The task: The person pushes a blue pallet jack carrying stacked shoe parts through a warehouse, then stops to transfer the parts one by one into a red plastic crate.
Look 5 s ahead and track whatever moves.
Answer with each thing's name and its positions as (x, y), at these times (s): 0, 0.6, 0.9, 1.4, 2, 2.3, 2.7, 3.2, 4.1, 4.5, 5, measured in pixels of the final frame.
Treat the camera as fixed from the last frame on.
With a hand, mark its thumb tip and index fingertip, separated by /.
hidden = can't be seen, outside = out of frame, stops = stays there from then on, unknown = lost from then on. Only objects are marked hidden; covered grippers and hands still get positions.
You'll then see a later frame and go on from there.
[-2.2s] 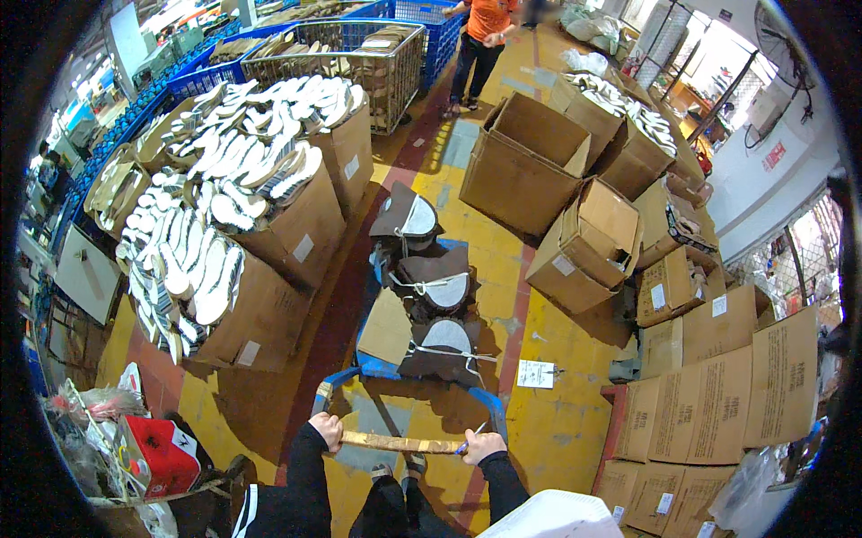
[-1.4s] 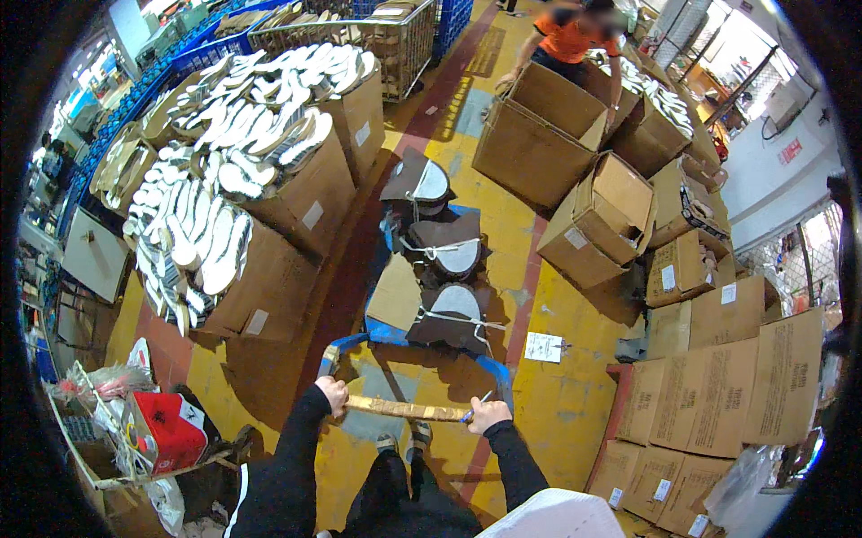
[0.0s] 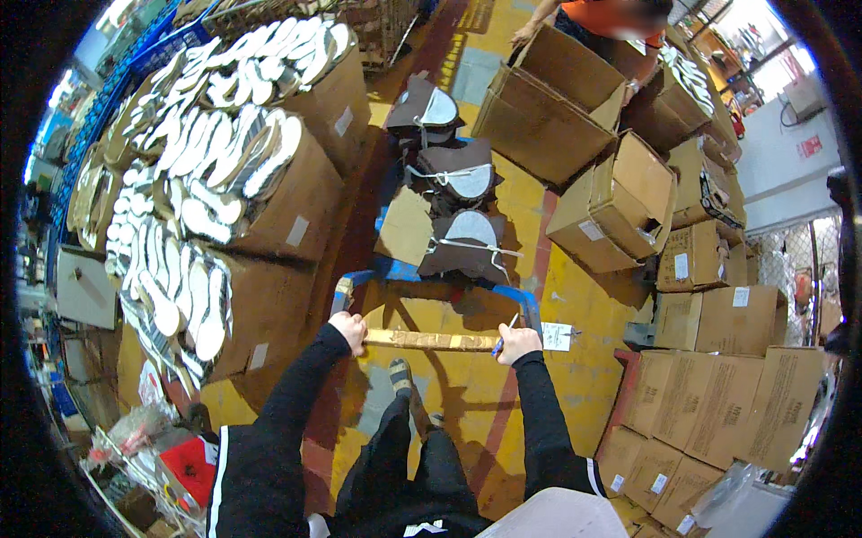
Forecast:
blue platform cart with taped handle: (431, 242) (437, 236) (426, 198) (419, 120) (441, 47) (448, 25) outside outside outside outside (470, 0)
yellow paper slip: hidden hidden hidden (349, 180) (379, 86) (395, 54) (415, 18) outside outside outside (411, 17)
purple pen: (504, 338) (497, 326) (492, 282) (479, 189) (477, 97) (477, 66) (484, 27) (483, 2) outside (479, 2) (477, 17)
left hand: (360, 343)/(355, 331) (353, 327)/(349, 316) (347, 282)/(344, 269) (346, 179)/(345, 172) (371, 89)/(368, 85) (384, 58)/(382, 55) (405, 17)/(404, 17) outside outside outside (402, 14)/(400, 14)
right hand: (500, 343)/(506, 336) (497, 331)/(502, 322) (488, 291)/(495, 282) (474, 199)/(481, 188) (474, 101)/(480, 96) (476, 70)/(481, 67) (481, 28)/(485, 28) (482, 2)/(486, 3) outside (480, 2)/(482, 3) (479, 16)/(482, 19)

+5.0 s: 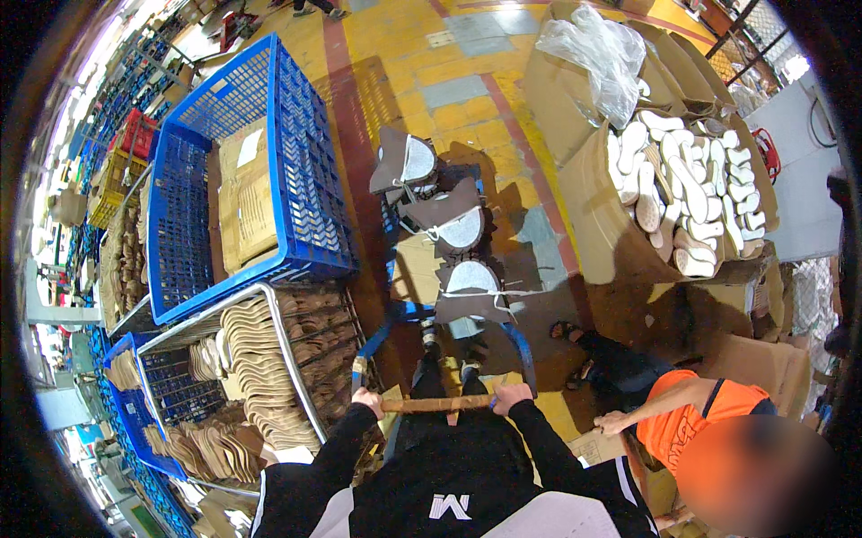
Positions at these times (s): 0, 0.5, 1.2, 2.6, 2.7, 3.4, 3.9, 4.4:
blue platform cart with taped handle: (435, 272) (441, 284) (463, 247) (389, 128) (390, 119) (379, 70) (380, 49) (378, 28)
yellow paper slip: (389, 401) (407, 412) (452, 368) (354, 203) (352, 192) (340, 131) (333, 102) (323, 75)
purple pen: (493, 401) (517, 409) (567, 329) (456, 194) (451, 186) (426, 121) (407, 89) (381, 62)
left hand: (377, 413)/(374, 409) (399, 431)/(394, 428) (454, 389)/(447, 391) (340, 217)/(340, 215) (337, 207)/(337, 205) (323, 143)/(323, 142) (323, 104)/(320, 107) (313, 76)/(311, 78)
right hand: (497, 402)/(501, 395) (519, 411)/(522, 403) (569, 337)/(567, 329) (459, 198)/(461, 191) (454, 190)/(458, 183) (424, 125)/(430, 120) (406, 89)/(412, 88) (380, 61)/(386, 61)

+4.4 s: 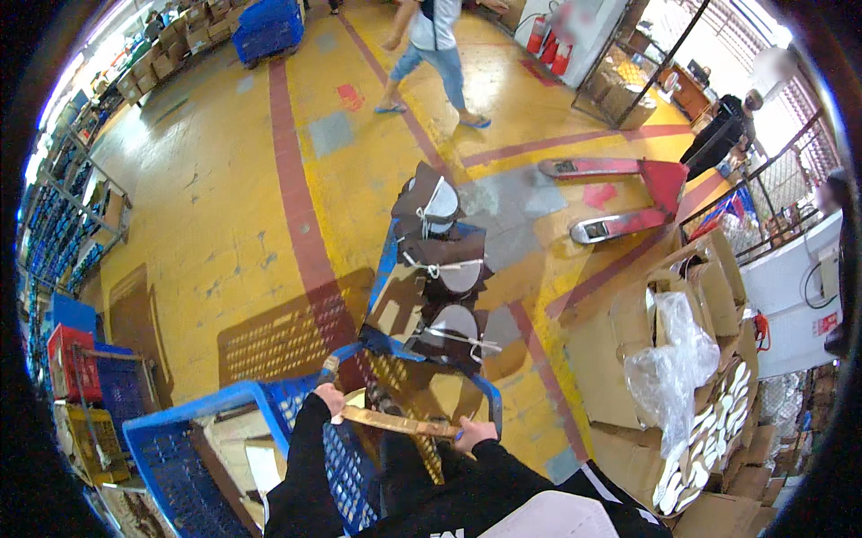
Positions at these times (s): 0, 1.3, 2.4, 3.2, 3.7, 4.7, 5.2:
blue platform cart with taped handle: (426, 312) (427, 164) (462, 109) (453, 81) (421, 69) (350, 55) (317, 57)
yellow paper slip: (353, 402) hidden (390, 109) (381, 76) (371, 57) (316, 49) (291, 52)
purple pen: (461, 432) (382, 248) (418, 163) (376, 112) (356, 88) hidden hidden
left hand: (339, 406)/(335, 406) (319, 187)/(320, 184) (373, 104)/(375, 103) (384, 68)/(386, 68) (368, 50)/(372, 51) (312, 45)/(316, 45) (291, 48)/(295, 47)
right hand: (461, 435)/(466, 428) (377, 249)/(390, 253) (415, 163)/(424, 165) (398, 113)/(404, 117) (356, 87)/(360, 91) (281, 81)/(286, 85) (259, 81)/(264, 84)

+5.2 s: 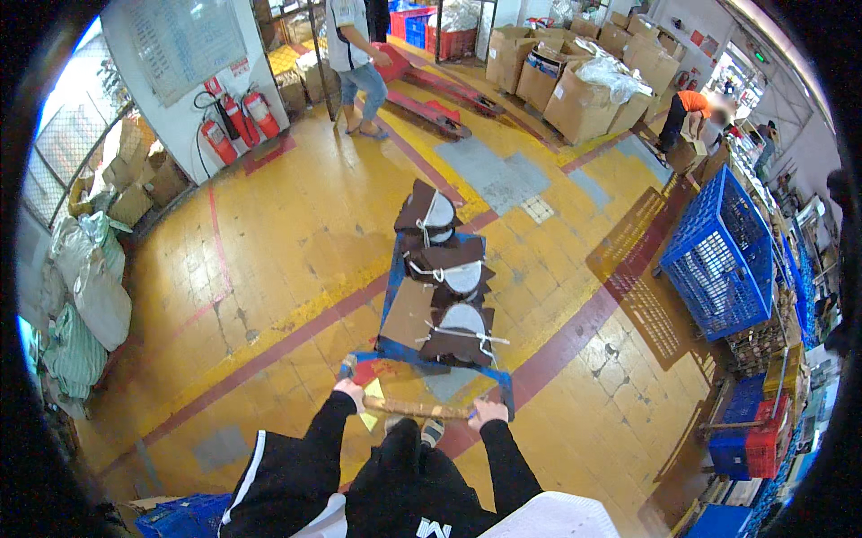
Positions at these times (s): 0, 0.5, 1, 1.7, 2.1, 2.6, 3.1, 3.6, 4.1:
blue platform cart with taped handle: (431, 317) (426, 370) (425, 400) (430, 414) (430, 424) (434, 438) (452, 452) (461, 457) (462, 458)
yellow paper slip: (372, 402) (384, 446) (388, 482) (366, 482) (368, 476) (387, 495) (424, 525) stops
purple pen: hidden hidden hidden hidden (464, 494) (482, 509) (514, 521) (520, 526) (516, 528)
left hand: (360, 406)/(355, 402) (371, 459)/(367, 455) (380, 498)/(374, 492) (357, 491)/(351, 485) (356, 491)/(351, 484) (376, 512)/(371, 507) outside/(408, 534) outside outside
right hand: (474, 418)/(477, 406) (483, 466)/(487, 459) (487, 500)/(485, 489) (468, 501)/(468, 493) (467, 501)/(471, 490) (482, 515)/(486, 505) (514, 526)/(516, 517) (522, 529)/(522, 522) (518, 529)/(520, 524)

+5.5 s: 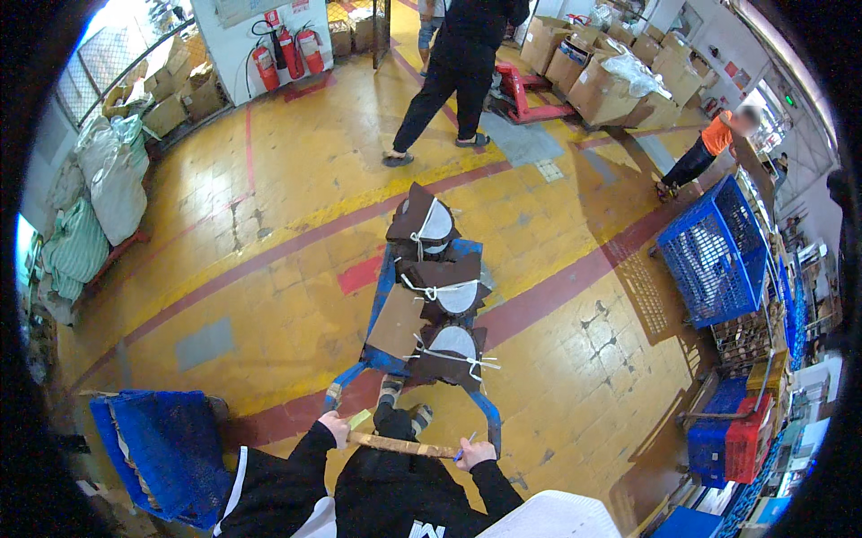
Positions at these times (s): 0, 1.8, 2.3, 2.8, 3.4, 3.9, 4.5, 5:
blue platform cart with taped handle: (422, 331) (453, 203) (451, 148) (450, 106) (455, 71) (450, 48) (447, 33) (443, 24)
yellow paper slip: (358, 421) (416, 271) (418, 195) (425, 137) (444, 93) (436, 64) (442, 45) (439, 31)
purple pen: (462, 451) (512, 279) (505, 206) (499, 147) (501, 96) (486, 68) (483, 47) (476, 34)
left hand: (344, 443)/(341, 434) (398, 285)/(394, 283) (404, 203)/(400, 202) (415, 142)/(411, 142) (435, 95)/(433, 96) (429, 64)/(427, 65) (437, 44)/(434, 46) (435, 31)/(433, 32)
right hand: (460, 458)/(466, 447) (511, 282)/(512, 279) (506, 209)/(506, 206) (500, 149)/(501, 148) (502, 97)/(502, 97) (488, 68)/(488, 68) (485, 46)/(485, 47) (476, 33)/(476, 35)

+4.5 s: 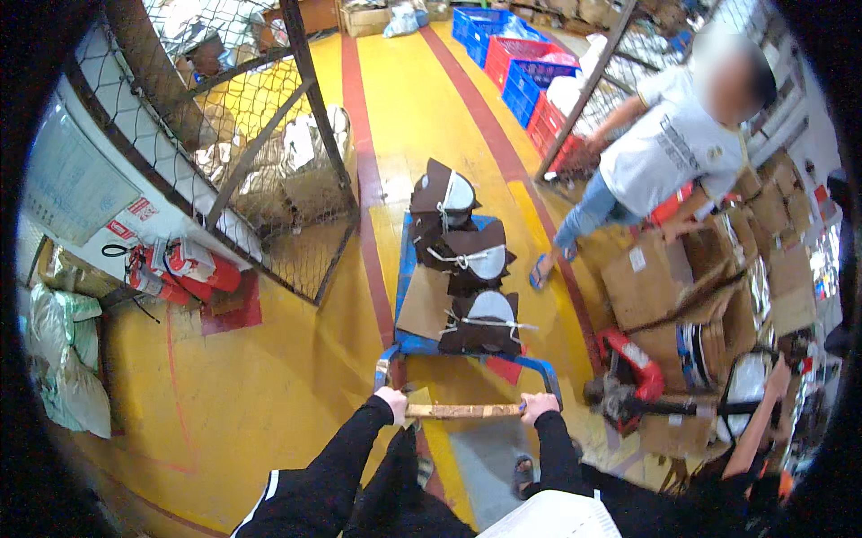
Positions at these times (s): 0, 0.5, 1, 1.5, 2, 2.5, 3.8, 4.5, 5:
blue platform cart with taped handle: (450, 309) (459, 205) (459, 134) (457, 93) (454, 68) (444, 54) (432, 60) (420, 93) (426, 85)
yellow paper slip: (416, 402) (433, 287) (441, 186) (442, 127) (434, 91) (417, 68) (390, 53) (365, 49) (373, 48)
purple pen: (523, 406) (530, 290) (523, 188) (510, 129) (492, 91) (466, 72) (515, 64) (518, 82) hidden
left hand: (401, 416)/(396, 412) (417, 298)/(413, 297) (428, 194)/(423, 195) (432, 129)/(428, 131) (424, 92)/(422, 93) (413, 72)/(414, 75) (403, 58)/(390, 54) (369, 62)/(361, 52) (378, 56)/(367, 50)
right hand: (525, 411)/(527, 406) (530, 297)/(531, 294) (524, 193)/(526, 192) (514, 128)/(513, 130) (494, 91)/(495, 92) (465, 73)/(467, 73) (509, 63)/(511, 67) (518, 83)/(521, 76) (523, 81)/(522, 76)

